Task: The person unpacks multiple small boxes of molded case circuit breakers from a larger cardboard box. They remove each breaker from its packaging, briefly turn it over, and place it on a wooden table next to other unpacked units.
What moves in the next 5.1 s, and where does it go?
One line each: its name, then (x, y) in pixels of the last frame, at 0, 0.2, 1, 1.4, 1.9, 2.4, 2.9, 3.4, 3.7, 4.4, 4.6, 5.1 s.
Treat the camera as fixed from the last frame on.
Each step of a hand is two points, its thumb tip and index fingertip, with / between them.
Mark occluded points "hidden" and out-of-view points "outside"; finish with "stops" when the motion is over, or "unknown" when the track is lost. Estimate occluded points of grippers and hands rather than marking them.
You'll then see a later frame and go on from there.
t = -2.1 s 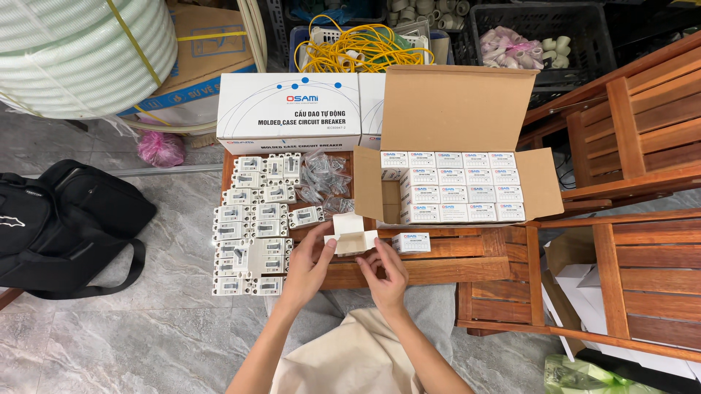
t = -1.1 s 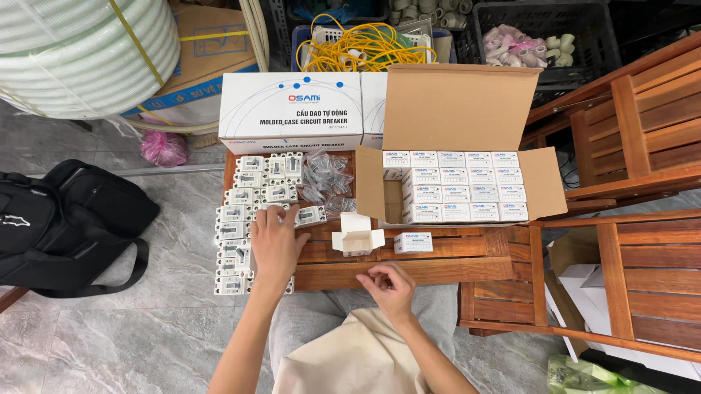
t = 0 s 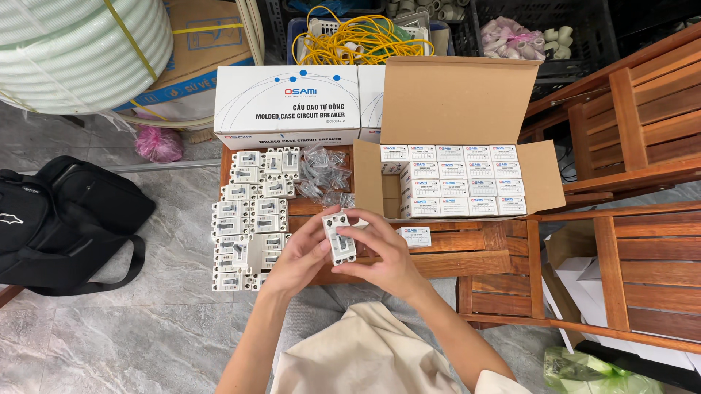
white circuit breaker: (340, 238) (341, 237) (346, 240) (365, 218) (368, 226) (356, 236) (360, 239) (362, 238) (362, 238) hidden hidden hidden
small clear bag of screws: hidden hidden hidden hidden hidden hidden (308, 193) (320, 194) (350, 210) (361, 226) (361, 229) (355, 234)
left hand: (328, 242)/(337, 207) (330, 240)/(335, 204) (330, 250)/(339, 220) (349, 238)/(337, 209) (352, 252)/(347, 223) (352, 253)/(346, 222) (303, 202)/(299, 191) (313, 192)/(310, 188) (345, 213)/(343, 204) (366, 244)/(364, 220) (361, 240)/(355, 219) (352, 244)/(336, 211)
right hand: (333, 264)/(339, 228) (334, 263)/(339, 234) (354, 241)/(350, 206) (369, 227)/(372, 198) (369, 236)/(368, 210) (355, 247)/(353, 228) (354, 254)/(354, 232) (368, 232)/(366, 219) (361, 222)/(362, 194) (359, 236)/(359, 208) (370, 238)/(359, 216) (365, 237)/(357, 228)

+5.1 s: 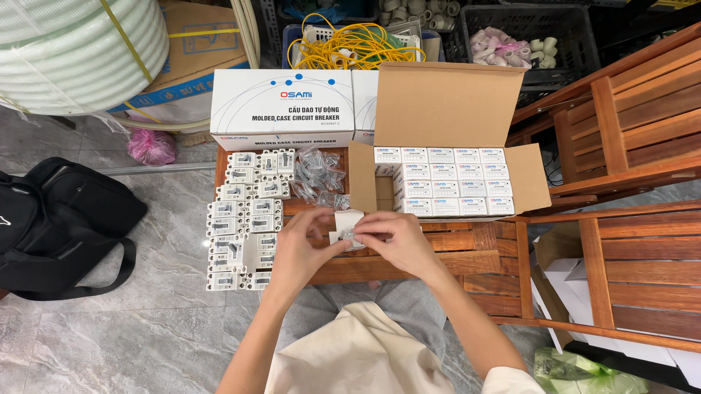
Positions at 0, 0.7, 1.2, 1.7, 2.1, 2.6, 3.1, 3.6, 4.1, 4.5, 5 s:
small white breaker box: (347, 234) (344, 232) (342, 238) (337, 239) (333, 242) (332, 243) (334, 243) (339, 245) (362, 247) (401, 235) (411, 234)
small white breaker box: (409, 237) (409, 237) (409, 237) (409, 237) (409, 237) (409, 237) (409, 237) (409, 237) (407, 239) (428, 235) (440, 234)
left hand: (347, 244)/(331, 211) (334, 246)/(332, 235) (327, 245)/(328, 237) (333, 248)/(337, 238) (330, 251)/(329, 244) (329, 255)/(318, 244) (329, 250)/(321, 238) (333, 251)/(324, 230) (352, 255)/(346, 233) (388, 243)/(381, 224) (378, 243)/(377, 229)
right hand: (360, 237)/(352, 228) (344, 245)/(343, 249) (363, 244)/(357, 236) (349, 244)/(350, 215) (343, 249)/(340, 234) (347, 252)/(341, 245) (348, 253)/(341, 251) (353, 253)/(348, 252) (407, 249)/(405, 231) (421, 245)/(418, 229) (418, 250)/(432, 228)

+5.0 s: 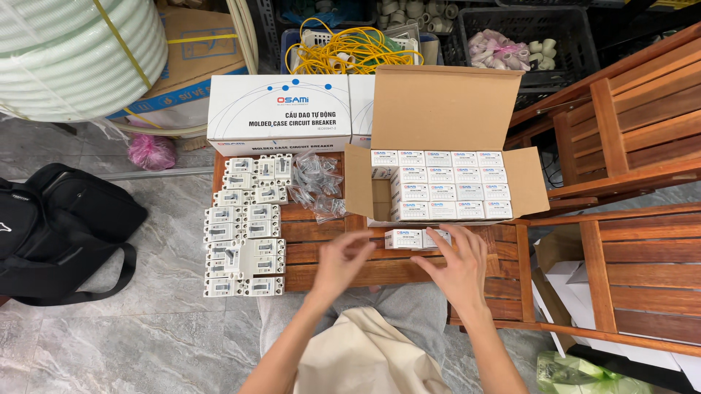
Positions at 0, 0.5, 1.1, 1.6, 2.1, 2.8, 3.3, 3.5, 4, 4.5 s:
small white breaker box: (413, 210) (413, 210) (413, 210) (409, 207) (384, 223) (347, 267) (346, 275) (345, 282) (348, 276) (334, 243)
left hand: (375, 246)/(374, 232) (318, 236)/(321, 230) (345, 260)/(350, 257) (346, 260)/(353, 256) (374, 259)/(355, 222) (351, 277)/(349, 240) (354, 286)/(355, 247) (353, 293)/(357, 256) (350, 298)/(352, 262) (343, 262)/(320, 224)
right hand: (415, 253)/(428, 231) (409, 232)/(412, 228) (406, 219)/(418, 205) (397, 213)/(423, 197) (388, 226)/(401, 203) (368, 263)/(355, 243) (367, 284)/(354, 248) (373, 282)/(350, 254) (365, 268)/(359, 238) (363, 243)/(368, 228)

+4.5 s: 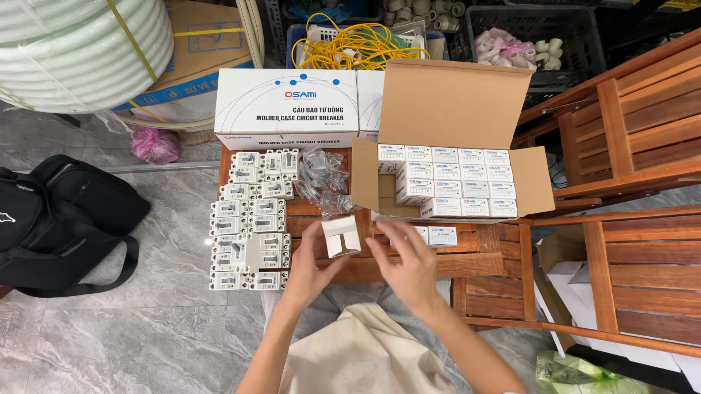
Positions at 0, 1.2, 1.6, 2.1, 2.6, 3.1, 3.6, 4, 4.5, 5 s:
small white breaker box: (341, 238) (341, 238) (347, 239) (351, 241) (351, 225) (351, 225) (351, 225) (351, 225) (351, 225) (347, 229)
white circuit breaker: (229, 248) (229, 248) (229, 248) (229, 248) (229, 248) (259, 246) (338, 245) (342, 244) (350, 233) (362, 233)
left hand: (348, 258)/(326, 219) (326, 248)/(328, 222) (348, 244)/(335, 220) (331, 240)/(334, 222) (271, 250)/(233, 242) (265, 258)/(251, 241) (358, 262)/(328, 219) (345, 240)/(329, 219) (360, 265)/(332, 216) (346, 251)/(337, 219)
right hand: (369, 239)/(374, 223) (350, 254)/(357, 236) (353, 260)/(367, 238) (355, 253)/(369, 234) (354, 256)/(377, 237) (353, 267)/(363, 250) (353, 256)/(352, 237) (354, 254)/(355, 234) (366, 245)/(367, 218) (374, 243)/(374, 221)

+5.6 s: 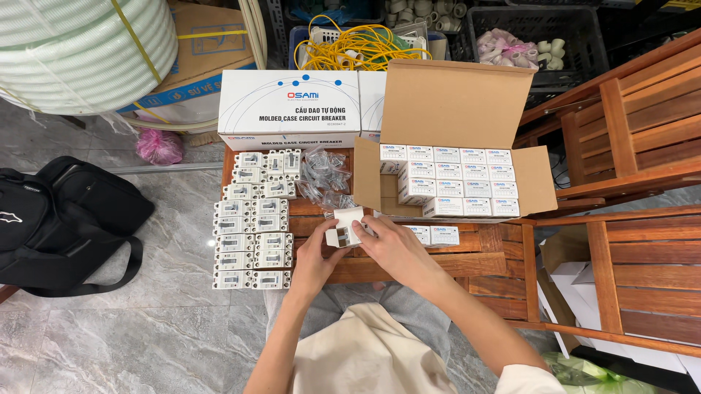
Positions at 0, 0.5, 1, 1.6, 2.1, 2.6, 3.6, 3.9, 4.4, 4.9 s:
small clear bag of screws: hidden hidden hidden (312, 159) (311, 172) (325, 213) (345, 226) (340, 236) hidden hidden
left hand: (347, 250)/(336, 220) (347, 251)/(337, 222) (346, 254)/(334, 224) (346, 251)/(332, 224) (329, 245)/(305, 222) (327, 218)/(325, 207) (320, 230)/(311, 217) (336, 252)/(327, 235) stops
right hand: (363, 240)/(358, 228) (363, 241)/(357, 230) (346, 250)/(345, 229) (334, 165)/(330, 165) (314, 174)/(314, 172) (338, 214)/(326, 204) (354, 236)/(345, 235) (352, 238)/(347, 242) (356, 238)/(352, 243) (342, 238)/(347, 239)

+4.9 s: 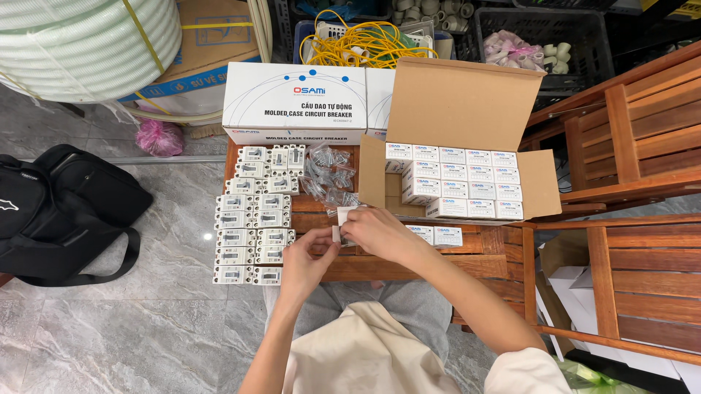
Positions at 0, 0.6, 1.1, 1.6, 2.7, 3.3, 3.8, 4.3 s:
small white breaker box: (343, 229) (344, 222) (343, 226) (344, 230) (343, 232) (343, 232) (350, 234) (364, 234)
left hand: (337, 247)/(334, 231) (334, 244)/(329, 228) (336, 240)/(337, 234) (340, 247)/(334, 226) (338, 244)/(336, 229) (338, 244)/(337, 231) (341, 245)/(341, 231) (355, 245)/(357, 233)
right hand: (346, 235)/(351, 236) (345, 241)/(326, 223) (367, 238)/(356, 219) (359, 224)/(365, 201) (353, 238)/(345, 235) (350, 243)/(346, 240) (368, 239)/(367, 227) (413, 249)/(422, 221)

